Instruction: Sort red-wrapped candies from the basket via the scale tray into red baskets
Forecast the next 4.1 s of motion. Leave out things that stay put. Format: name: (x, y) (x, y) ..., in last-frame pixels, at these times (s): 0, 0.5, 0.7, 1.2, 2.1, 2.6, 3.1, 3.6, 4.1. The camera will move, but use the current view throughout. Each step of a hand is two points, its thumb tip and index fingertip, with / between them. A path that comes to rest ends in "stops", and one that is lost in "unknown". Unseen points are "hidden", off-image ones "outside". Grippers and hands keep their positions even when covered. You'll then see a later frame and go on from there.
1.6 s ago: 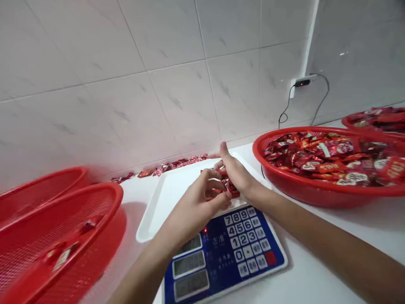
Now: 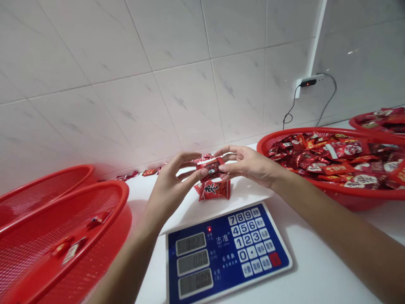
small dark red candy: (211, 169) (200, 166) (195, 176) (190, 178) stops
orange-red candies with gold lettering: hidden hidden hidden hidden (207, 168) (210, 166) (197, 162) (197, 161) (195, 159)
dark red candy with white label: hidden hidden hidden hidden (210, 144) (221, 146) (222, 156) (223, 158) (223, 153)
left hand: (209, 169)/(206, 162) (199, 167)/(195, 173) (191, 175)/(186, 183) (185, 168)/(182, 174) (218, 172)/(217, 186) (209, 168)/(210, 174) (195, 163)/(194, 168) (195, 161)/(193, 167) (194, 159)/(193, 165)
right hand: (217, 169)/(213, 157) (225, 157)/(221, 148) (272, 150)/(262, 148) (283, 169)/(269, 171) (196, 154)/(202, 154) (208, 153)/(211, 157) (213, 158)/(215, 163) (222, 156)/(220, 160) (219, 158)/(223, 164)

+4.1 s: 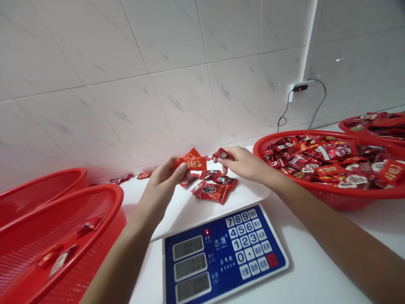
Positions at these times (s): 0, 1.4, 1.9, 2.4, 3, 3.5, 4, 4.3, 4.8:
orange-red candies with gold lettering: (192, 162) (222, 145) (214, 155) (215, 158) (270, 155) hidden hidden hidden hidden
dark red candy with white label: (221, 155) hidden hidden hidden (225, 182) (225, 182) (225, 182) (225, 182) hidden
large red candy packet with black lettering: hidden hidden hidden hidden hidden hidden (302, 125) (226, 148) (221, 161)
left hand: (192, 162)/(190, 168) (223, 178)/(218, 177) (215, 176)/(212, 177) (215, 179)/(215, 186) (186, 162)/(190, 170) (202, 168)/(202, 181) (188, 160)/(189, 175) (190, 158)/(193, 163) (199, 172)/(194, 176)
right hand: (216, 161)/(221, 166) (219, 139)/(222, 146) (213, 153)/(214, 152) (216, 155)/(214, 156) (281, 145)/(282, 137) unknown

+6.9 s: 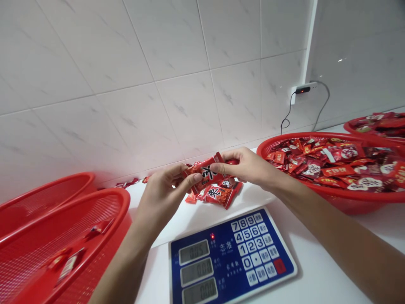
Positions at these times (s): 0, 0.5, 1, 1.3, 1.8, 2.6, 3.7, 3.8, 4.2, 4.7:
large red candy packet with black lettering: (206, 171) (205, 168) (204, 169) (205, 169) (208, 169) (204, 165) (209, 188) stops
crimson candy with gold print: hidden hidden hidden hidden hidden (235, 177) (234, 160) stops
left hand: (202, 173)/(198, 183) (196, 166)/(197, 185) (197, 166)/(193, 184) (200, 168)/(196, 185) (201, 168)/(197, 187) (200, 171)/(197, 185) (188, 178)/(194, 175) (189, 178)/(194, 175) (194, 178)/(196, 176) (191, 181)/(192, 182)
right hand: (208, 171)/(213, 175) (204, 169)/(209, 172) (205, 168)/(210, 175) (209, 172)/(212, 177) (209, 171)/(214, 174) (213, 160)/(216, 178) (227, 159)/(221, 151) stops

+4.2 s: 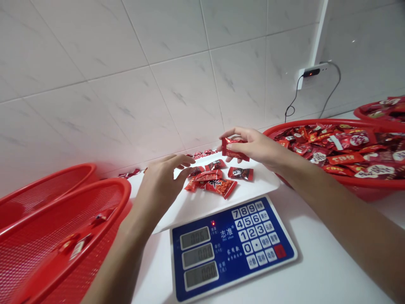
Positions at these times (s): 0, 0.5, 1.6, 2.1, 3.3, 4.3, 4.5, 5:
large red candy packet with black lettering: (221, 187) (221, 187) (221, 187) (221, 187) (230, 174) (216, 158) (182, 169) (200, 177)
large red candy packet with black lettering: (208, 177) (208, 177) (208, 177) (208, 177) hidden (218, 154) (185, 165) (203, 174)
small orange-red candy: (191, 186) (191, 186) (179, 173) (186, 166) (305, 119) (296, 123) (291, 122) (293, 128)
crimson candy with gold print: (235, 149) (234, 149) (235, 149) (232, 151) (329, 109) (316, 114) (310, 113) (310, 118)
left hand: (193, 167)/(195, 165) (190, 170)/(191, 171) (181, 176)/(170, 170) (186, 172)/(176, 166) (239, 174)/(238, 171) (220, 166)/(221, 165) (196, 181)/(192, 178) (199, 184)/(208, 181)
right hand: (226, 149)/(219, 141) (227, 148)/(221, 141) (225, 151)/(219, 143) (219, 148)/(216, 144) (307, 119)/(301, 116) (293, 128)/(287, 125) (290, 128)/(285, 124) (291, 133)/(283, 129)

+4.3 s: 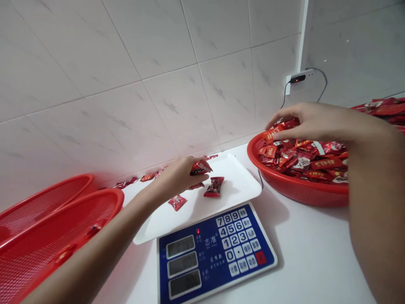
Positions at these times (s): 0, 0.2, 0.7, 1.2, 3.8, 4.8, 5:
large red candy packet with black lettering: (199, 169) (168, 181) (184, 188) hidden hidden hidden hidden
large red candy packet with black lettering: (201, 165) (170, 176) (187, 185) hidden hidden hidden hidden
small orange-red candy: (271, 134) (267, 133) (268, 139) (261, 144) hidden (201, 190) (201, 190)
crimson candy with gold print: (289, 125) (284, 124) (283, 129) (274, 135) hidden (230, 143) (212, 156)
left hand: (204, 176)/(205, 175) (181, 192)/(179, 188) (183, 195)/(193, 191) (198, 195)/(211, 192) (108, 222)/(107, 228) unknown
right hand: (268, 139)/(266, 134) (267, 138)/(264, 134) (266, 144)/(262, 139) (260, 149)/(255, 143) unknown

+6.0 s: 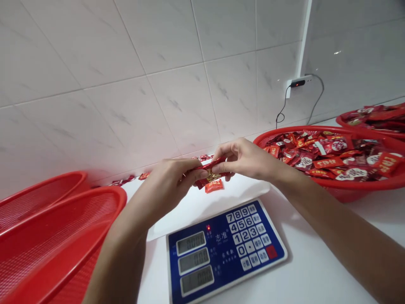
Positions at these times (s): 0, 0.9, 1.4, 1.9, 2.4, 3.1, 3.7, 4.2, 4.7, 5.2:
crimson candy with gold print: (209, 173) (203, 179) (203, 179) (203, 179) (203, 179) (203, 179) (203, 179) (203, 179) (203, 179) hidden
small dark brown and red candy: hidden hidden hidden hidden (218, 172) (224, 191) (175, 157) (188, 167) (189, 174) (194, 195)
bunch of red and white candy packets: hidden hidden hidden hidden (234, 155) (223, 139) (228, 136) (227, 138) (225, 143) (209, 163)
left hand: (204, 169)/(201, 184) (200, 175)/(204, 172) (179, 166)/(183, 167) (176, 164)/(181, 167) (205, 163)/(202, 151) (213, 185)/(220, 181) (183, 159)/(184, 161) (194, 172)/(191, 166) (190, 172)/(189, 179) (215, 168)/(212, 159)
right hand: (209, 171)/(212, 168) (255, 133)/(252, 129) unknown

